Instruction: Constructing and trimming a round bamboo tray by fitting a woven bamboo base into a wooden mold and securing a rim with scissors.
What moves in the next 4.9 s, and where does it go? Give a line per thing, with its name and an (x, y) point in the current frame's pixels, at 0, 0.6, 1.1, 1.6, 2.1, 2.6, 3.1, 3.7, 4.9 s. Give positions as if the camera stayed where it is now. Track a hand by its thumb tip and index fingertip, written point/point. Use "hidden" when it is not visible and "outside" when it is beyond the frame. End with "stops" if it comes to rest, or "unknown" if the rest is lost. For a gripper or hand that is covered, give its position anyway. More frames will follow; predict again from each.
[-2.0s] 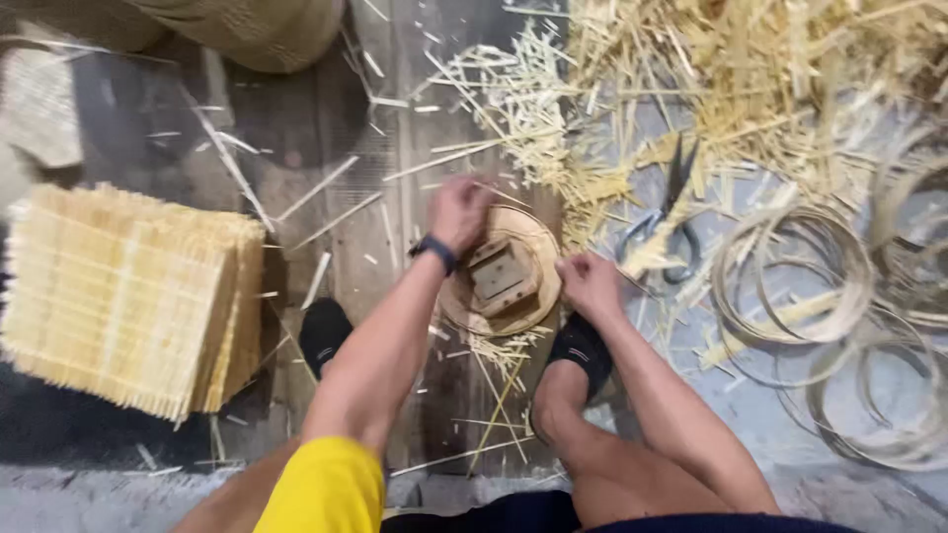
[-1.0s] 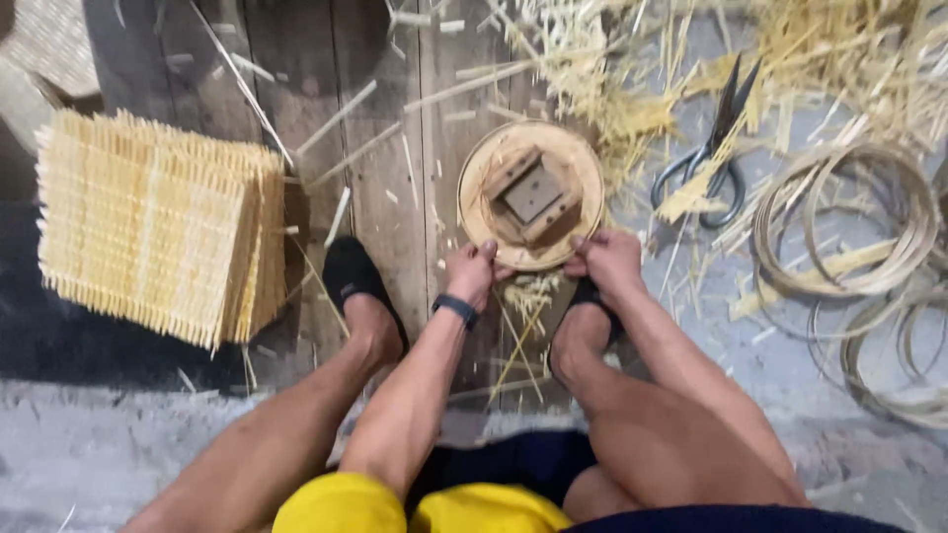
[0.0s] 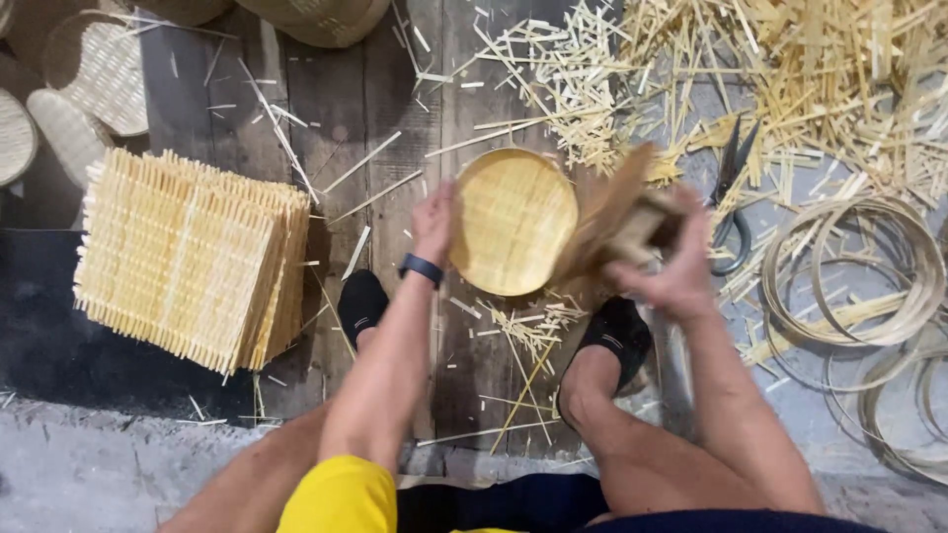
round wooden mold with block handle: (619, 225) (680, 242) (669, 245) (675, 228) (542, 211) (523, 207) (521, 275) hidden hidden
round woven bamboo tray: (512, 222) (517, 153) outside outside stops
woven bamboo mat: (178, 259) (178, 259) (178, 259) (178, 259) (178, 259) (143, 269) (415, 194) (526, 203) (553, 219)
left hand: (447, 177)/(455, 202) (506, 240)/(521, 213) outside (337, 11)/outside (467, 197)/(470, 183) (256, 281)/(222, 260) (475, 249)/(486, 251) (461, 213)/(450, 202) (493, 181)/(457, 144)
right hand: (607, 275)/(679, 183) (644, 265)/(700, 203) (636, 270)/(695, 203) (652, 251)/(727, 188) (606, 222)/(598, 234) (575, 246)/(566, 248) (637, 203)/(605, 204) (590, 216)/(611, 219) (868, 319)/(863, 303)

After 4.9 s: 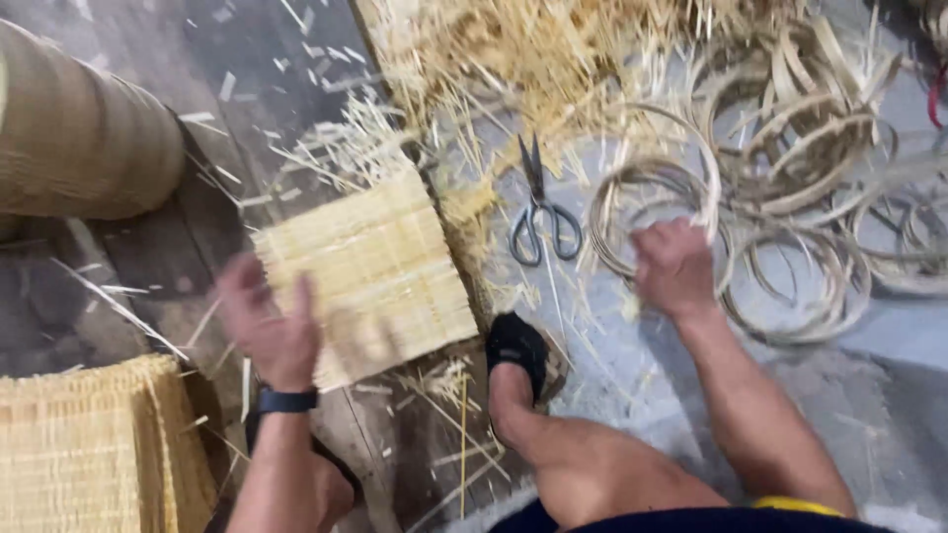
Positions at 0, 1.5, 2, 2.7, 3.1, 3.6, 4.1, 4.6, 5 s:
thin bamboo hoop: (659, 175) (449, 378) (394, 334) (367, 275) (406, 273) (395, 268) (398, 259) (394, 260) (390, 277)
left hand: (303, 274)/(256, 257) (325, 232)/(352, 299) (277, 260)/(306, 280) (248, 251)/(269, 265) (330, 282)/(322, 278) (333, 292)/(321, 284) (343, 292)/(333, 284) (338, 293)/(330, 285) (349, 234)/(343, 222)
right hand: (644, 251)/(634, 241) (360, 302)/(369, 287) (433, 218)/(412, 232) (460, 201)/(446, 178) (460, 241)/(457, 219) (447, 235)/(450, 219) (445, 227)/(452, 219) (446, 224)/(452, 219) (386, 362)/(368, 292)

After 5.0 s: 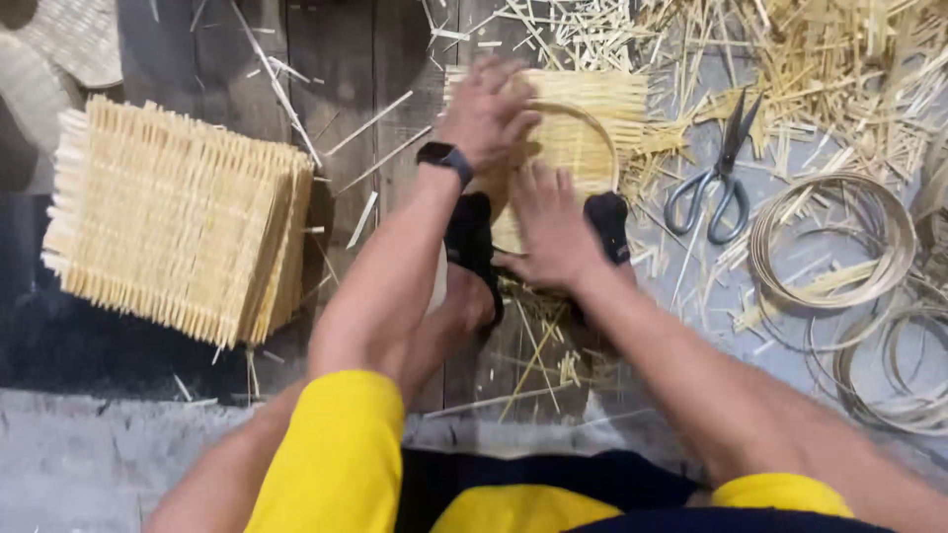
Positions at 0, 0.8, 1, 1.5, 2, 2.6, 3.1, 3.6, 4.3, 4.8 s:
round wooden mold with block handle: hidden hidden hidden (578, 150) (543, 193) (548, 205) (560, 216) (559, 217) (564, 212) (552, 223)
woven bamboo mat: (548, 160) (546, 186) (546, 182) (582, 156) (548, 198) (556, 210) (565, 222) (561, 224) (563, 211) (552, 222)
large metal scissors: (721, 173) (721, 173) (721, 173) (721, 173) (719, 193) (648, 209) (649, 203) (643, 207) (648, 194) (648, 218)
left hand: (528, 114)/(524, 98) (540, 94)/(529, 110) (531, 93)/(518, 108) (565, 207)/(572, 196) (599, 197)/(535, 149) (585, 228)/(515, 170) (578, 254)/(556, 169) (563, 266)/(581, 170) (579, 252)/(562, 161) (552, 256)/(582, 179)
right hand: (499, 258)/(518, 182) (578, 105)/(577, 114) (592, 103)/(587, 109) (785, 247)/(784, 238) (685, 229)/(723, 216) (646, 237)/(674, 209) (650, 220)/(675, 204) (659, 234)/(672, 213) (650, 221)/(681, 196) (651, 241)/(655, 229)

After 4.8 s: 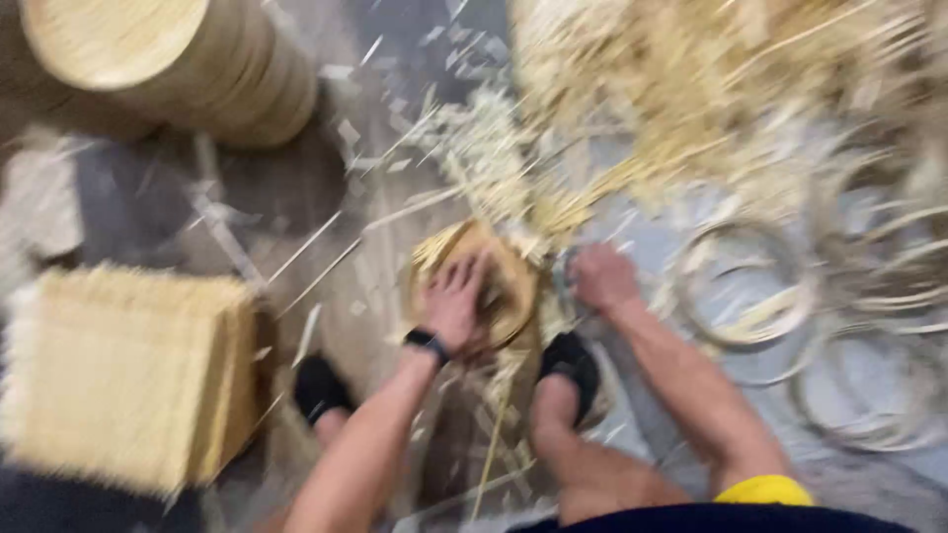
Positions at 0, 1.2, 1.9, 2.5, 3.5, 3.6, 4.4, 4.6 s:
round wooden mold with block handle: (474, 290) (468, 280) (469, 281) (472, 283) (469, 311) (473, 304) (506, 300) (508, 300)
woven bamboo mat: (471, 290) (468, 280) (469, 281) (472, 283) (469, 311) (473, 304) (506, 303) (507, 301)
large metal scissors: (560, 266) (571, 257) (530, 254) (560, 251) (619, 246) (619, 244) (663, 264) (663, 264)
left hand: (478, 321)/(483, 249) (483, 311)/(498, 272) (500, 310)/(462, 244) (473, 322)/(487, 250) (466, 280)/(455, 263) (461, 245)/(455, 235) (451, 267)/(444, 270) (457, 284)/(447, 283)
right hand: (576, 284)/(577, 272) (581, 269)/(587, 256) (543, 266)/(571, 236) (588, 261)/(597, 248) (608, 273)/(644, 259) (597, 280)/(626, 257) (560, 308)/(564, 314) (566, 301)/(567, 302)

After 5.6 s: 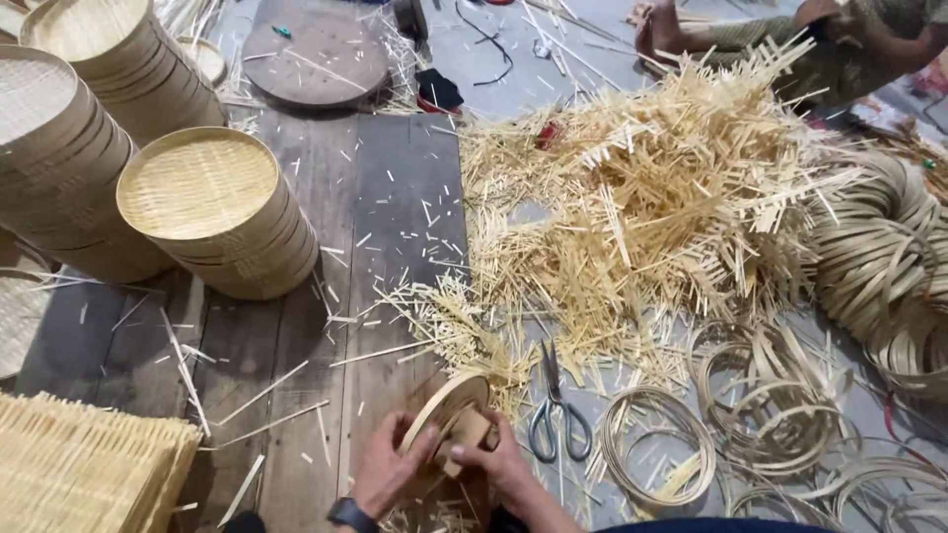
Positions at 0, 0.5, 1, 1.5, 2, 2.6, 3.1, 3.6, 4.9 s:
round wooden mold with block handle: (456, 425) (461, 431) (529, 420) (530, 416) (527, 411) (524, 411) (426, 383) (414, 384) hidden
woven bamboo mat: (438, 416) (413, 429) (396, 423) (379, 395) (143, 156) (137, 163) (170, 186) stops
woven bamboo mat: (81, 468) (81, 468) (81, 468) (81, 468) (81, 468) (81, 468) (81, 468) outside (406, 390)
left hand: (439, 439)/(421, 423) (381, 404)/(386, 407) (404, 410)/(376, 388) (404, 467)/(406, 433) (149, 222)/(176, 204) (153, 245)/(167, 218) (363, 383)/(375, 379) (104, 529)/outside (336, 415)/(327, 412)
right hand: (456, 448)/(479, 405) (479, 443)/(479, 420) (511, 426)/(538, 393) (510, 423)/(538, 389) (507, 415)/(539, 383) (508, 417)/(537, 381) (460, 380)/(448, 373) (455, 409)/(449, 420) (457, 405)/(461, 396)

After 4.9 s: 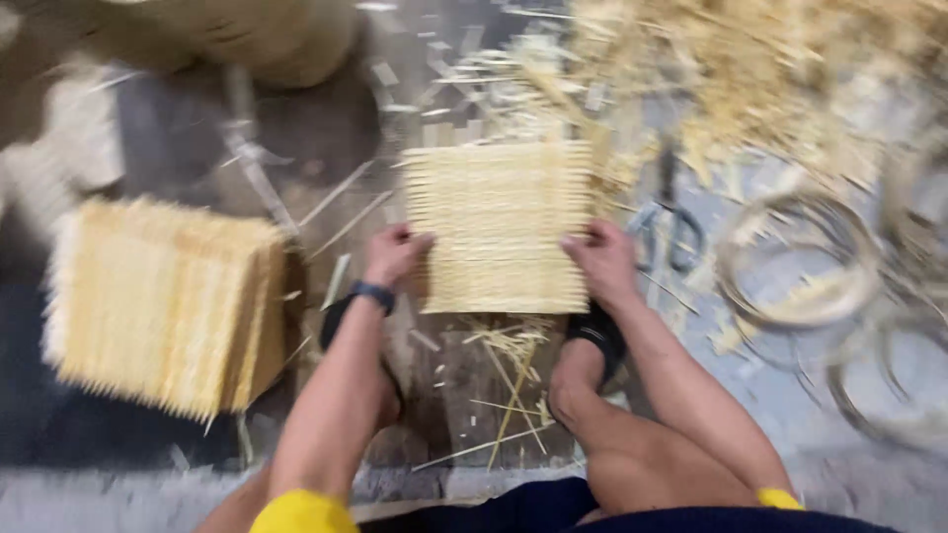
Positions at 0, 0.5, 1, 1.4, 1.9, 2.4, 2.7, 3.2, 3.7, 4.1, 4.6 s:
thin bamboo hoop: hidden (805, 263) (803, 264) (739, 236) (664, 401) (619, 330) (578, 262) (521, 220) (510, 222) stops
left hand: (431, 238)/(424, 234) (412, 225)/(379, 209) (404, 222)/(377, 206) (645, 194)/(650, 183) (556, 225)/(601, 251) (518, 192)/(559, 243) (467, 185)/(485, 210) (414, 197)/(434, 184) (442, 231)/(432, 225) (447, 241)/(438, 232) (445, 239)/(440, 228)
right hand: (563, 243)/(570, 232) (751, 309)/(758, 308) (880, 301)/(886, 296) (725, 281)/(731, 251) (590, 295)/(590, 273) (566, 246)/(586, 208) (713, 189)/(666, 204) (612, 211)/(616, 203) (582, 209)/(581, 196) stops

